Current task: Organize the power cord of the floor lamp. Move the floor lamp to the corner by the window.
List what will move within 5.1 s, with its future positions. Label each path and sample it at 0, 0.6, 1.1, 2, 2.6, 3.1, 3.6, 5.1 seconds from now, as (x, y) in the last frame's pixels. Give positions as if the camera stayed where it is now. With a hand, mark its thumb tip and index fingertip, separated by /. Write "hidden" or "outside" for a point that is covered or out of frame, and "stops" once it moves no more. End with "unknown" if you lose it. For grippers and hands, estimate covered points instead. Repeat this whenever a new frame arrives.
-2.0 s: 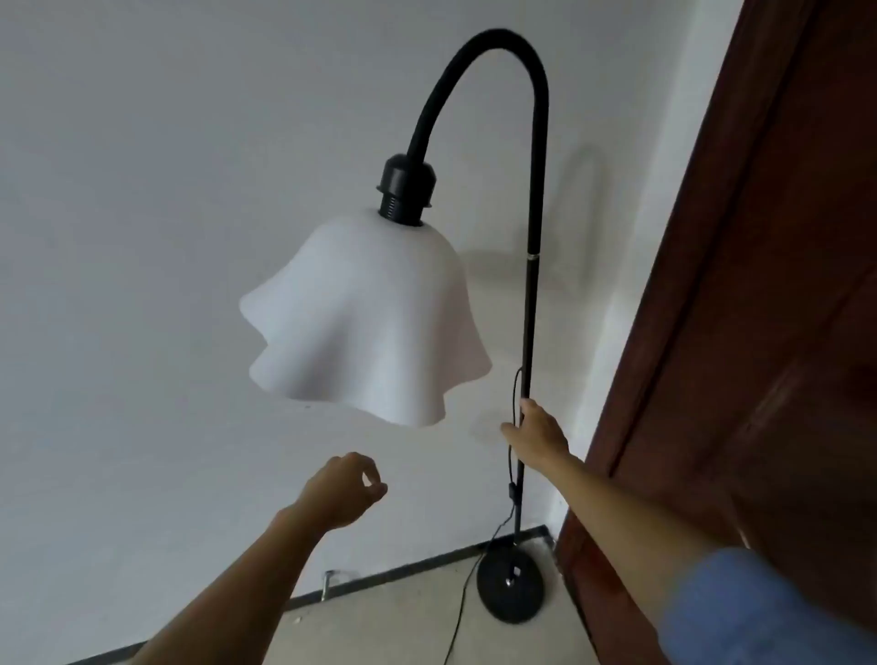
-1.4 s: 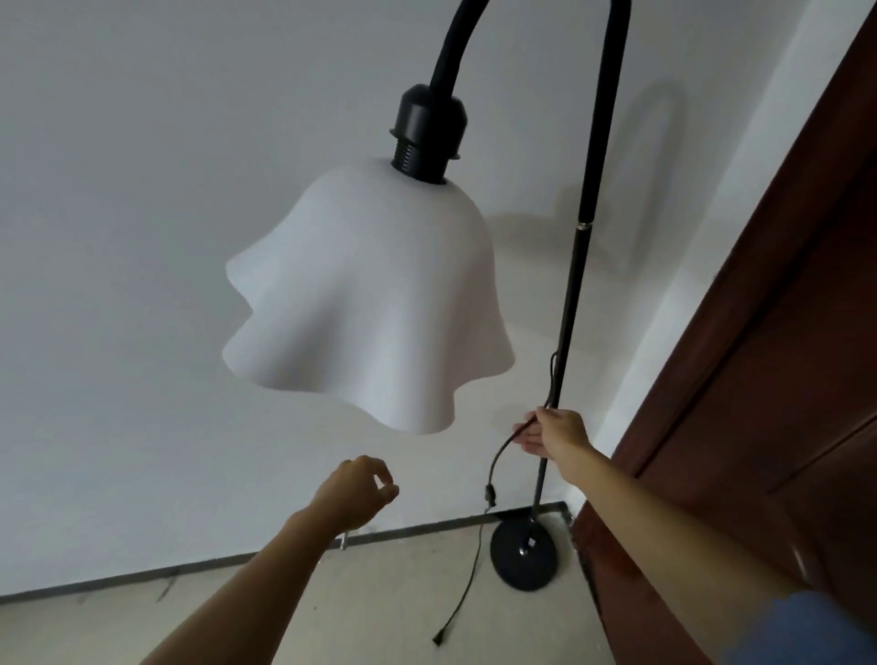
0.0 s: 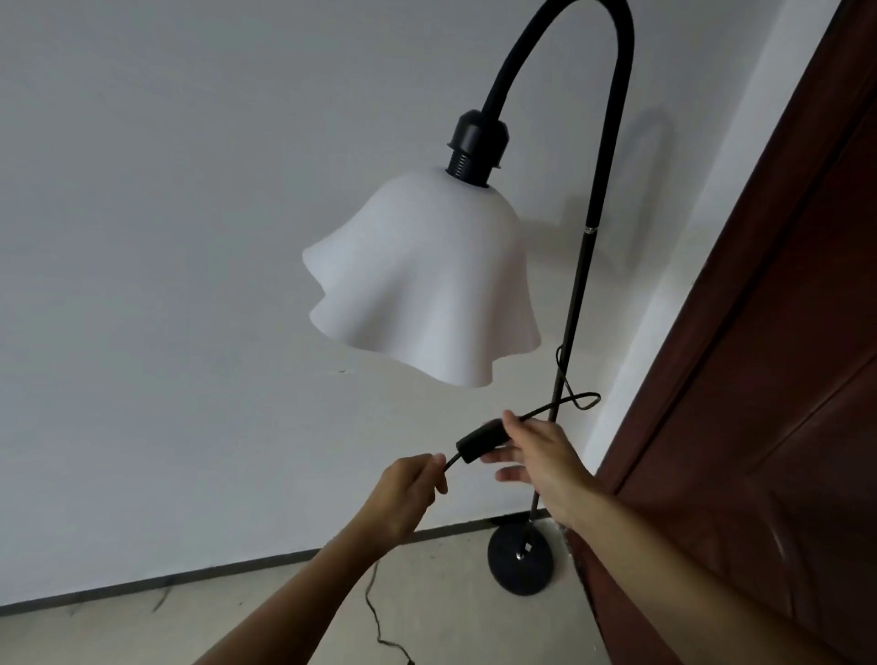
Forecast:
black floor lamp with white shade: (591, 234) (591, 234) (591, 234) (591, 234) (591, 234) (520, 242) (145, 283) outside
black lamp power cord: (473, 446) (480, 440) (456, 448) (455, 473) (469, 498) (501, 566) (290, 655) outside
left hand: (439, 452)/(443, 495) (418, 476)/(421, 512) (401, 490)/(403, 532) (342, 514)/(336, 562) (411, 473)/(405, 507) (387, 502)/(388, 533) outside unknown
right hand: (504, 414)/(487, 428) (528, 402)/(510, 416) (491, 420)/(474, 430) (539, 450)/(527, 454) (572, 305)/(577, 309) (487, 306)/(516, 323) (201, 373)/(242, 377) outside

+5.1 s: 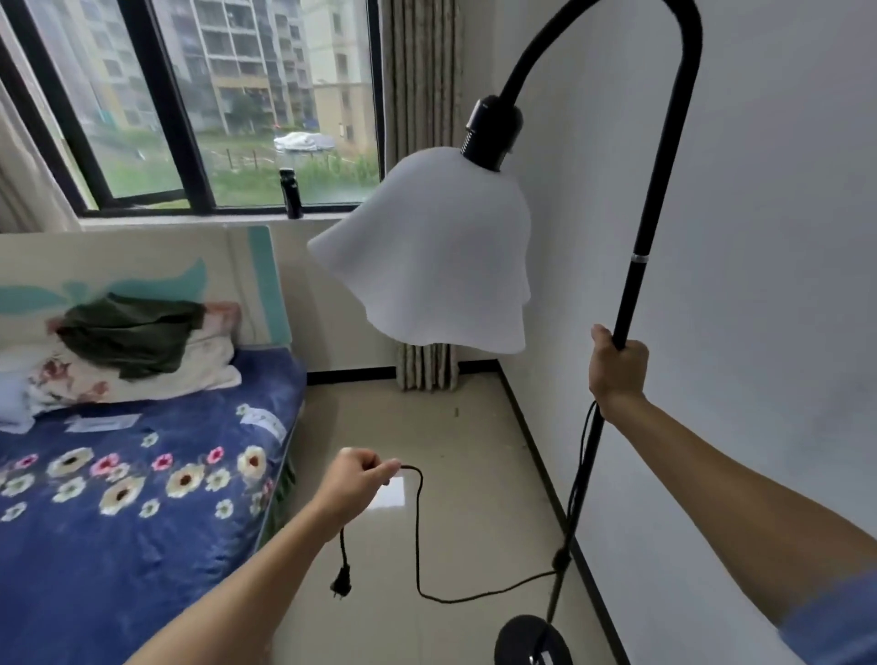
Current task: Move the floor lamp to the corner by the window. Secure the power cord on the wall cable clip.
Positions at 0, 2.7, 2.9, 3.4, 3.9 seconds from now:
black floor lamp with white shade: (639, 262) (471, 331) stops
black lamp power cord: (452, 601) (458, 246) (462, 254) (470, 288) (504, 364)
left hand: (397, 461)/(382, 486) (454, 248)/(455, 251) (466, 264)/(465, 267) (486, 315)/(484, 315) (497, 365)/(498, 365)
right hand: (594, 330)/(615, 361) (491, 245)/(498, 251) (503, 269)/(509, 274) (504, 337)/(508, 343) (501, 396)/(506, 402)

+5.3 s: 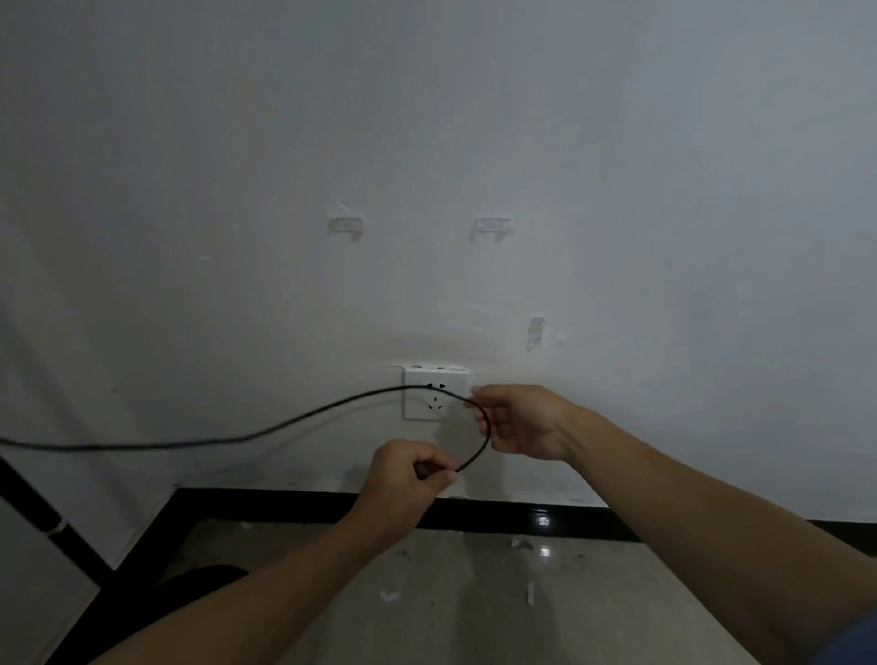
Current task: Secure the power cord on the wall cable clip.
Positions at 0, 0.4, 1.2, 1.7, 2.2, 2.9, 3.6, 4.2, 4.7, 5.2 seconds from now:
black lamp power cord: (315, 411) (280, 436) (175, 432) (173, 419) (214, 286) (283, 247) (296, 233) (337, 222) (352, 228) (348, 229)
left hand: (453, 470)/(454, 468) (385, 387)/(383, 357) (335, 275)/(345, 275) (302, 247)/(300, 246) (351, 259)/(379, 247) (447, 276)/(436, 283) (431, 261)/(430, 260) (522, 394)/(536, 427) (494, 408)/(500, 437) (528, 415)/(537, 437)
right hand: (467, 395)/(465, 411) (509, 362)/(505, 374) (372, 190)/(373, 202) (388, 208)/(395, 224) (450, 312)/(438, 332) (535, 234)/(534, 246) (540, 276)/(535, 281) (560, 284)/(563, 291) (544, 318)/(542, 310) (537, 336)/(543, 324)

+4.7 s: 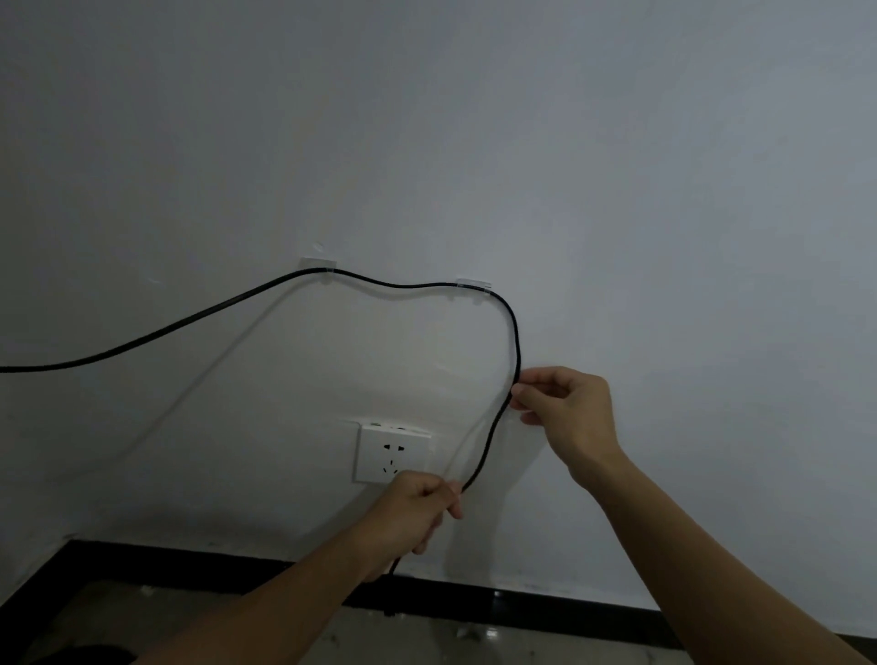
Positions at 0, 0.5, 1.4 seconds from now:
left hand: (456, 481)/(459, 517) (491, 494)/(499, 520) (424, 496)/(419, 513)
right hand: (517, 388)/(516, 380) (508, 407)/(516, 394) (508, 404)/(508, 422)

